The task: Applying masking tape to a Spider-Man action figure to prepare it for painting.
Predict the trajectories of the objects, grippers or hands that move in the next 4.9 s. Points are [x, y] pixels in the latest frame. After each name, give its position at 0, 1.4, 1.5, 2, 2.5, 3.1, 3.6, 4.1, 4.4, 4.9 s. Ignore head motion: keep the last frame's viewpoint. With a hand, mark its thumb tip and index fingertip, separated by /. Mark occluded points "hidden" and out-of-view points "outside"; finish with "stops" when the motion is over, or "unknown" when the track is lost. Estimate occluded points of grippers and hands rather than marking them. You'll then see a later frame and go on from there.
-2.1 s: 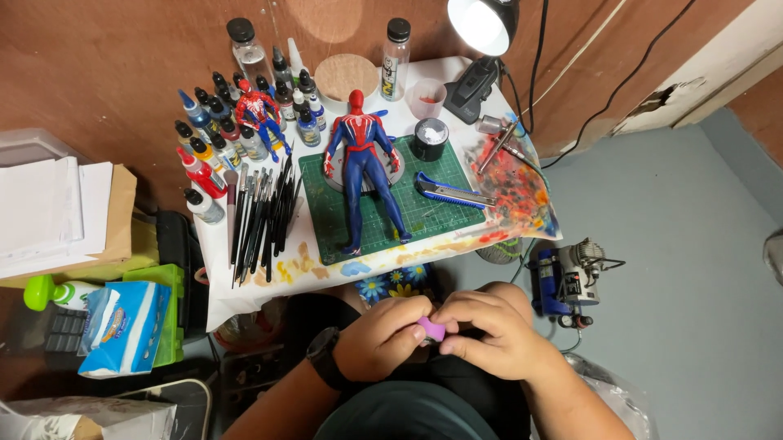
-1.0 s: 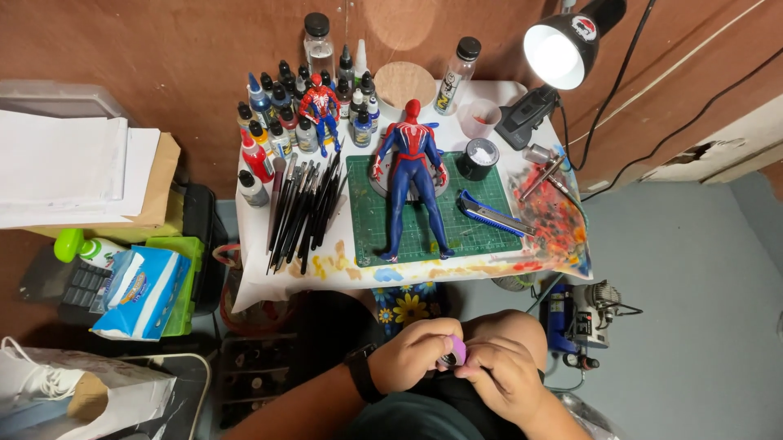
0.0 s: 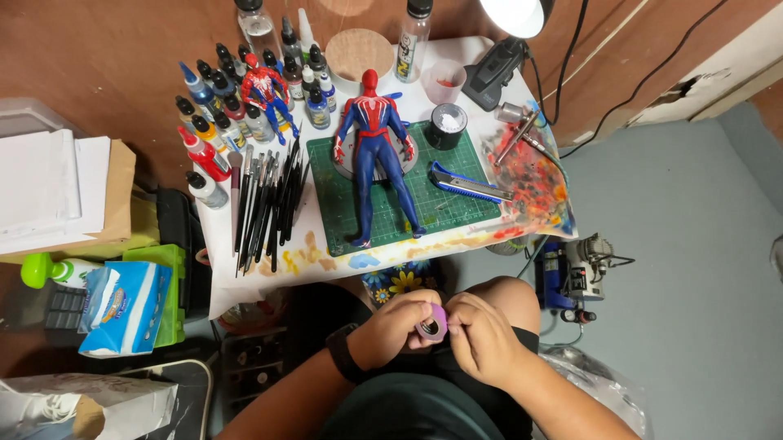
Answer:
large Spider-Man action figure: [372, 139] [374, 140] [376, 139] [364, 106] [369, 102] [369, 93] [369, 78] stops
purple masking tape roll: [432, 324] [471, 306] [469, 305] [467, 307] [466, 307] [464, 303] [467, 303] [467, 280] [424, 252] [395, 225]
left hand: [430, 311]/[429, 329] [374, 184]/[348, 200] [370, 181]/[349, 199] [351, 146]/[334, 162] [353, 141]/[337, 152] [355, 134]/[338, 150] [363, 115]/[349, 130] [402, 218]/[396, 218] [432, 266]/[427, 240] [402, 232]/[391, 227]
right hand: [454, 327]/[452, 325] [488, 296]/[489, 298] [487, 297]/[487, 297] [484, 298]/[482, 298] [482, 298]/[480, 299] [479, 294]/[477, 295] [482, 294]/[480, 297] [484, 273]/[484, 274] [439, 236]/[439, 243] [429, 204]/[431, 210]

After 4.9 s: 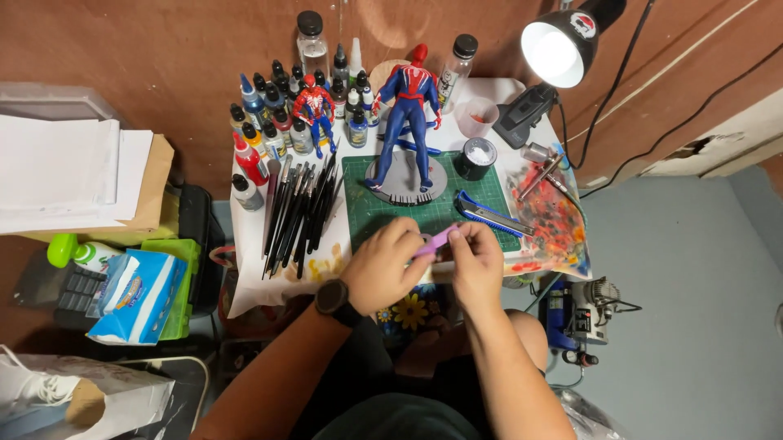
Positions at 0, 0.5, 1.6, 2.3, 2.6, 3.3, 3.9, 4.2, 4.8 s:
purple masking tape roll: [423, 248] [385, 229] [392, 232] [377, 232] stops
blue utility knife: [493, 216] [493, 216] [493, 216] [493, 216] [485, 211] [459, 278] [454, 297] [461, 295] [411, 261]
purple masking tape strip: [442, 237] [427, 227] stops
left hand: [430, 256]/[419, 249] [399, 227]/[379, 240] [400, 231]/[382, 233] [388, 231]/[370, 240] [388, 230]/[370, 236] [458, 283]/[466, 256] [452, 293]/[458, 295] [452, 298]/[447, 293] [373, 235]/[377, 225]
right hand: [456, 232]/[457, 237] [462, 224]/[468, 229] [413, 259]/[419, 227] [450, 225]/[457, 208] [486, 226]/[488, 203] [468, 284]/[465, 268] [463, 327]/[452, 294] [473, 321]/[467, 294] [416, 294]/[420, 266]

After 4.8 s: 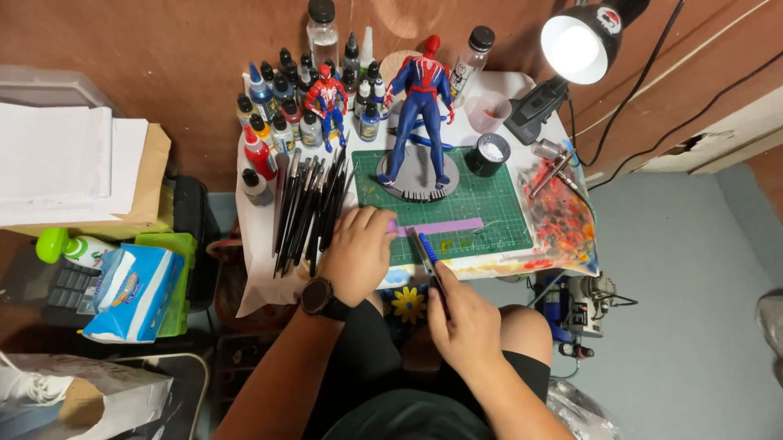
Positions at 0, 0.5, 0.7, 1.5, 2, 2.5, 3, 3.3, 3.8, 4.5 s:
purple masking tape roll: [390, 227] [391, 228] [392, 229] [380, 206] [368, 213] stops
blue utility knife: [429, 259] [391, 249] [391, 249] [505, 284] [548, 312] [559, 324] [532, 317] [529, 316] [535, 315] [526, 310]
left hand: [390, 232]/[393, 222] [388, 233]/[391, 221] [388, 233]/[392, 222] [372, 217]/[382, 211] [459, 295]/[460, 265] [489, 295]/[500, 291] stops
right hand: [435, 293]/[439, 265] [419, 286]/[422, 259] [415, 290]/[421, 262] [492, 311]/[477, 295] [490, 322]/[472, 297] [485, 323]/[464, 316] [480, 320]/[467, 296] [478, 322]/[470, 293] [482, 324]/[474, 292] [484, 323]/[480, 288]

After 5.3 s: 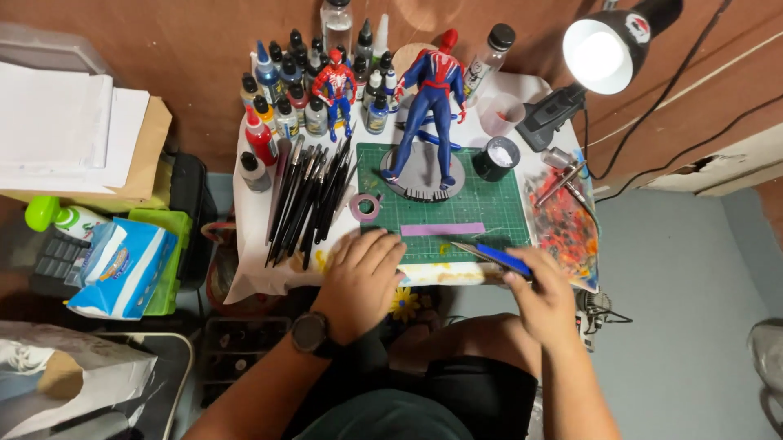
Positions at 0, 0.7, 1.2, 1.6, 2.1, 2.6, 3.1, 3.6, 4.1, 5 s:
blue utility knife: [499, 258] [451, 221] [447, 220] [446, 220] [451, 219] [463, 219] [481, 219] [502, 220] [530, 221] [488, 248]
left hand: [405, 270]/[404, 245] [413, 257]/[385, 233] [407, 253]/[385, 233] [408, 253]/[386, 232] [409, 254]/[387, 233] [410, 254]/[387, 231] [409, 255]/[388, 231] [409, 255]/[389, 231] [408, 255]/[388, 231] [429, 275]/[441, 254]
right hand: [504, 274]/[508, 251] [465, 229]/[460, 212] [462, 227]/[455, 210] [460, 224]/[450, 208] [467, 223]/[456, 207] [478, 222]/[469, 207] [496, 224]/[488, 209] [519, 226]/[512, 210] [545, 225]/[536, 208] [493, 270]/[502, 254]

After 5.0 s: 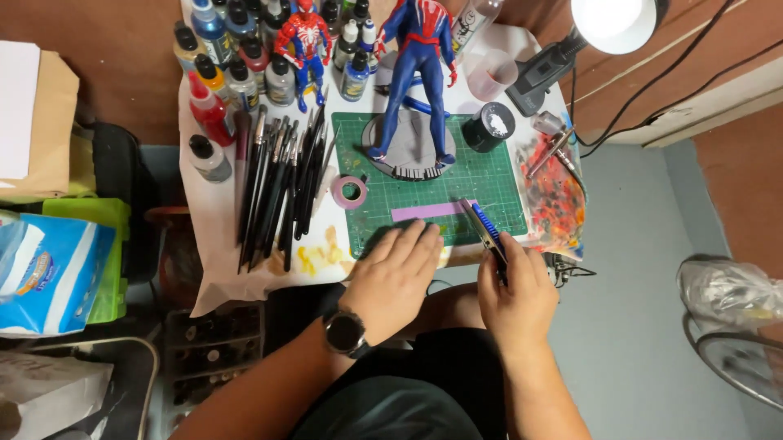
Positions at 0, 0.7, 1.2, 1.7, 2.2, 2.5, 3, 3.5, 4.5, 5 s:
blue utility knife: [486, 230] [481, 246] [470, 235] [459, 237] [453, 242] [438, 237] [442, 249] [534, 198] [509, 179] [518, 178]
left hand: [428, 268]/[439, 243] [428, 264]/[443, 234] [412, 262]/[421, 238] [407, 259]/[420, 242] [386, 260]/[395, 246] [387, 257]/[398, 243] [386, 254]/[399, 242] [420, 247]/[419, 238] [476, 213]/[487, 199] [470, 213]/[480, 196]
right hand: [492, 253]/[503, 237] [487, 266]/[494, 252] [476, 254]/[482, 239] [464, 259]/[470, 243] [460, 264]/[464, 247] [443, 257]/[450, 239] [449, 277]/[458, 252] [545, 218]/[551, 199] [520, 194]/[526, 173] [486, 207]/[483, 201]

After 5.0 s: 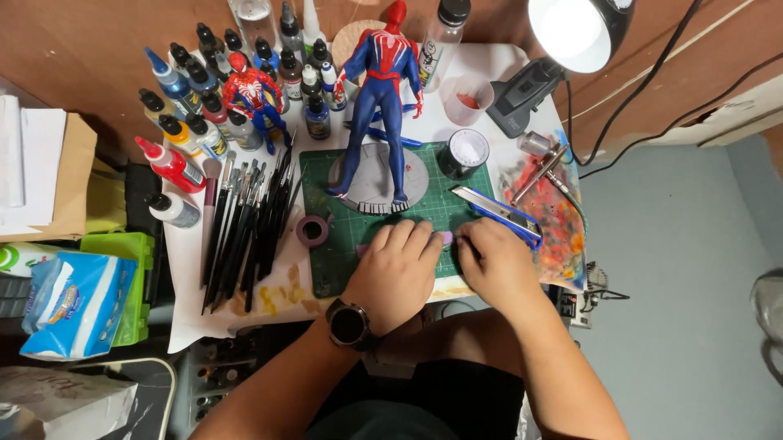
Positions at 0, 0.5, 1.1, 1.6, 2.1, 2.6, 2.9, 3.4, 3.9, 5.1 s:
blue utility knife: [498, 214] [498, 214] [493, 229] [493, 234] [492, 235] [494, 235] [494, 235] [493, 233] [492, 233] [503, 246]
right hand: [459, 243]/[456, 236] [472, 232]/[468, 221] [510, 243]/[508, 219] [512, 247]/[507, 222] [510, 246]/[508, 224] [510, 247]/[509, 223] [510, 248]/[509, 224] [509, 248]/[508, 222] [509, 247]/[508, 223] [520, 262]/[521, 236]

